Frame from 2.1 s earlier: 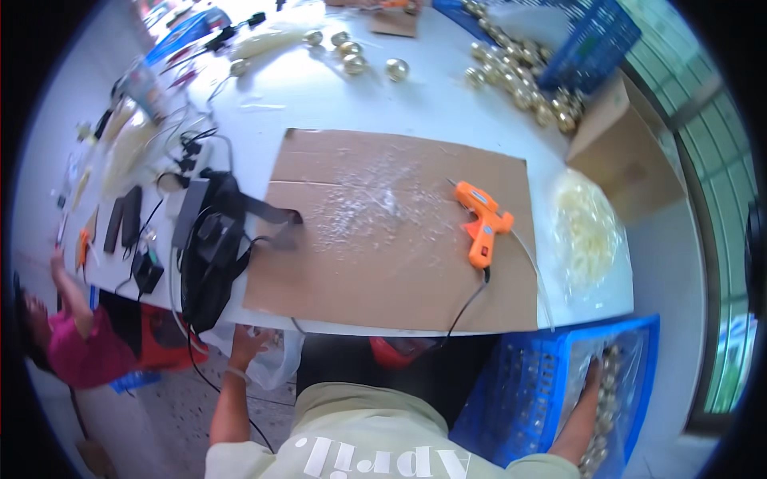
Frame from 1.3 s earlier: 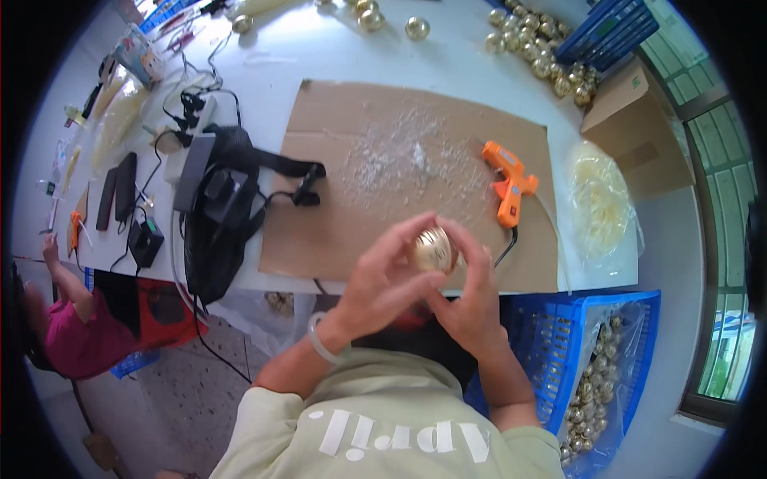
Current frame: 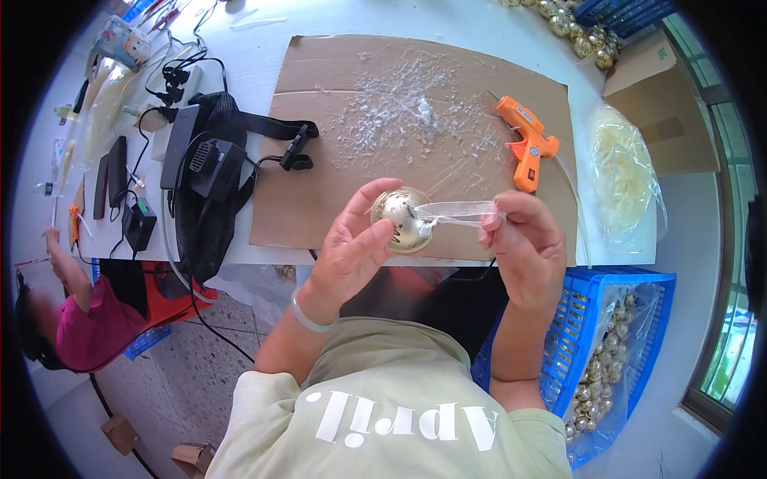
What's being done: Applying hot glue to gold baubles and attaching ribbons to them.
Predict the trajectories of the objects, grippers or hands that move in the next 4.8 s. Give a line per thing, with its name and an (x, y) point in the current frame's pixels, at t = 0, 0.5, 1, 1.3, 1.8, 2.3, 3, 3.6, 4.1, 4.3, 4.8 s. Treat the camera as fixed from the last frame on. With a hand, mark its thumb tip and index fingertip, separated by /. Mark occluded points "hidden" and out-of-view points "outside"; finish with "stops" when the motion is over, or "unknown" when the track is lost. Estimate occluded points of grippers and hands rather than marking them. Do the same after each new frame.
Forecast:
gold bauble with ribbon loop: (403, 220) (409, 221) (423, 227) (428, 228) (430, 232) (440, 245) (439, 260) (443, 271) (438, 281) (438, 286) (434, 288)
left hand: (383, 227)/(397, 181) (392, 214)/(387, 172) (439, 261)/(435, 195) (434, 259)/(422, 185) (438, 261)/(435, 194) (444, 268)/(456, 211) (446, 284)/(444, 236) (442, 290)/(445, 246) (437, 301)/(446, 256) (433, 308)/(447, 260) (431, 309)/(444, 259)
right hand: (506, 224)/(506, 200) (464, 273)/(462, 255) (493, 216)/(495, 205) (494, 218)/(502, 201) (501, 208)/(508, 189) (481, 213)/(479, 199) (508, 220)/(506, 167) (496, 262)/(501, 237) (496, 211)/(503, 199) (493, 209)/(505, 195) (451, 213)/(457, 207)

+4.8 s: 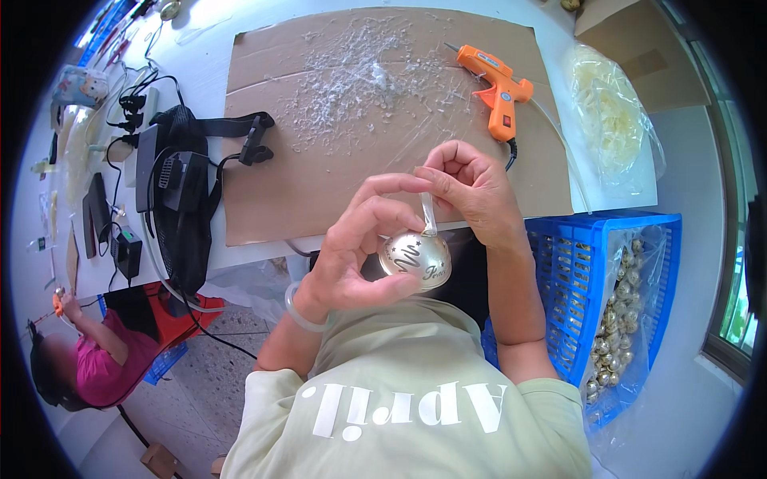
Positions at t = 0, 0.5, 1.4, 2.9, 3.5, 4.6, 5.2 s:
gold bauble with ribbon loop: (415, 259) (414, 250) (380, 209) (375, 194) (375, 202) (374, 204) (348, 198)
orange hot glue gun: (500, 87) (500, 87) (524, 78) (509, 178) (489, 191) (488, 191) (519, 122)
left hand: (414, 282)/(419, 226) (408, 275)/(410, 217) (388, 229)/(371, 177) (384, 215)/(368, 166) (382, 220)/(367, 171) (384, 224)/(369, 175) (351, 225)/(332, 176)
right hand: (422, 176)/(428, 169) (410, 185)/(414, 177) (527, 126)/(531, 120) (518, 220)/(493, 195) (495, 226)/(480, 209) (490, 226)/(483, 211) (519, 151)/(502, 149)

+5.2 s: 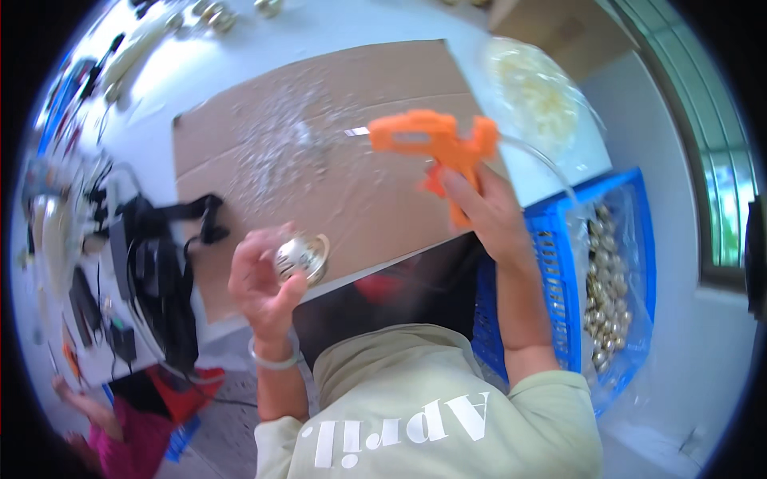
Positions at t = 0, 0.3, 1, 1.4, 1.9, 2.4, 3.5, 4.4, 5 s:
gold bauble with ribbon loop: (300, 259) (319, 260) (329, 264) (337, 263) (329, 265) (318, 268) (346, 283) stops
orange hot glue gun: (441, 144) (437, 110) stops
sheer white ribbon bow: hidden hidden hidden (543, 110) (432, 159) (394, 183) (352, 253) stops
left hand: (308, 283)/(282, 242) (319, 279)/(295, 242) (332, 278)/(310, 240) (336, 280)/(317, 242) (336, 282)/(311, 239) (329, 281)/(300, 242) (357, 308)/(340, 258) (355, 307)/(335, 258) (357, 314)/(335, 261)
right hand: (447, 172)/(434, 173) (473, 119)/(477, 124) (552, 107)/(554, 108) (553, 110)/(545, 104) (445, 162)/(437, 160) (412, 182)/(402, 177) (367, 257)/(363, 228) (385, 263)/(354, 263) (380, 266)/(351, 267)

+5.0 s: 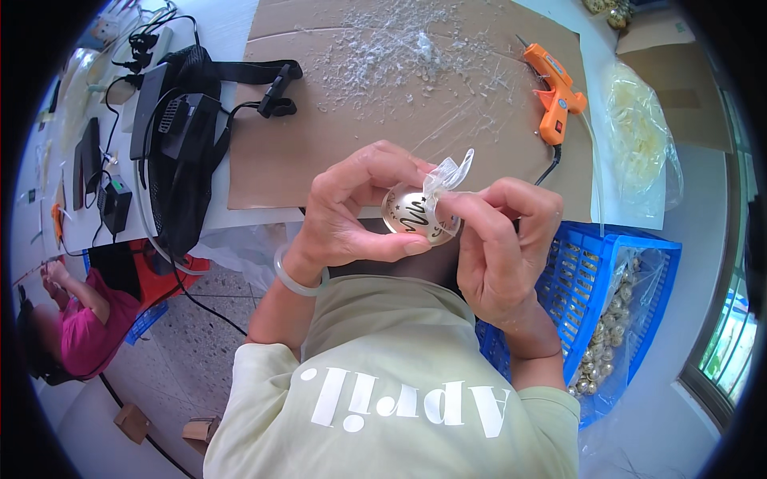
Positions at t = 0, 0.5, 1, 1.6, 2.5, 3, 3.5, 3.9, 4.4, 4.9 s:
gold bauble with ribbon loop: (421, 212) (390, 222) (242, 253) hidden hidden hidden hidden hidden hidden hidden
gold bauble with ribbon loop: hidden hidden hidden hidden (440, 163) (420, 151) (418, 162) (421, 173) stops
sheer white ribbon bow: (445, 178) (413, 182) hidden hidden hidden hidden hidden hidden hidden hidden
left hand: (424, 252)/(421, 183) (388, 252)/(384, 187) (241, 245)/(234, 227) (348, 309)/(359, 273) (446, 203)/(434, 124) (429, 185)/(409, 110) (431, 197)/(405, 104) (431, 203)/(423, 121) (435, 190)/(421, 118) (443, 201)/(414, 140)
right hand: (470, 210)/(448, 197) (548, 212)/(568, 188) (617, 273)/(618, 272) (597, 283)/(602, 282) (449, 207)/(474, 137) (481, 170)/(481, 130) (483, 184)/(486, 157) (483, 180)/(484, 153) (439, 197)/(459, 178) (462, 200)/(478, 185)

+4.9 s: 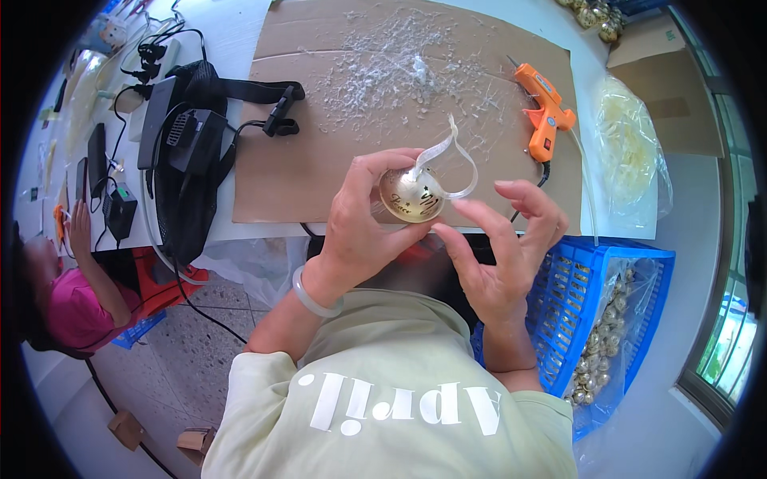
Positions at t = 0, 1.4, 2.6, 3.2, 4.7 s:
gold bauble with ribbon loop: (412, 193) (434, 247) (415, 208) (413, 202) (413, 202)
orange hot glue gun: (546, 110) (546, 110) (596, 119) (534, 210) (520, 216)
left hand: (437, 220)/(409, 162) (431, 279)/(442, 220) (419, 247)/(407, 172) (419, 244)/(404, 169) (414, 235)/(405, 170)
right hand: (453, 219)/(468, 204) (520, 182)/(523, 166) (578, 145)/(578, 129) (531, 253)/(531, 208) (516, 256)/(526, 217)

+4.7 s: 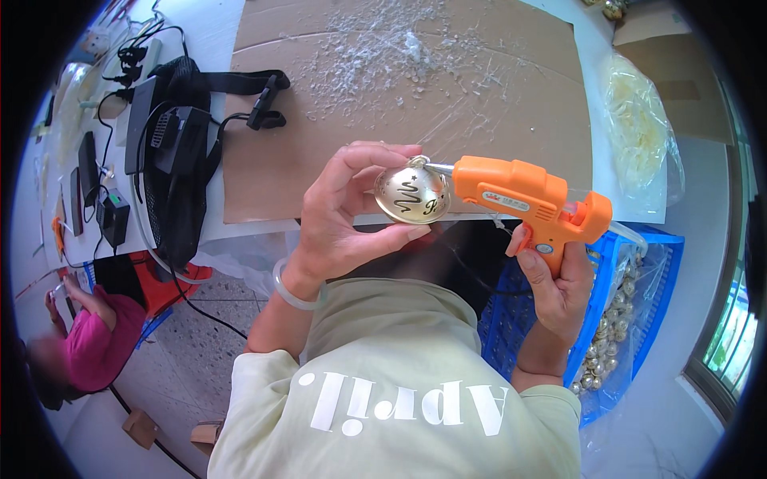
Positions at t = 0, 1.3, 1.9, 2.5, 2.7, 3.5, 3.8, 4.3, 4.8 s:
gold bauble with ribbon loop: (413, 192) (418, 199) (406, 198) (418, 200) (420, 203) (426, 204) (420, 200) (421, 209) (426, 214)
orange hot glue gun: (531, 206) (556, 107) stops
sheer white ribbon bow: hidden hidden hidden hidden hidden (637, 167) (535, 182) (458, 200) (453, 196)
left hand: (416, 227)/(403, 157) (417, 233)/(404, 167) (405, 234)/(392, 171) (416, 233)/(405, 168) (416, 237)/(407, 170) (426, 240)/(417, 169) (426, 238)/(411, 166) (424, 241)/(417, 176) (427, 245)/(425, 183)
right hand: (526, 249)/(537, 206) (652, 154)/(650, 149) (648, 139)/(648, 137) (635, 166)/(646, 165) (635, 167)/(649, 162) (639, 171)/(642, 149) (541, 179)/(540, 149) (457, 206)/(470, 181) (454, 200)/(480, 154)

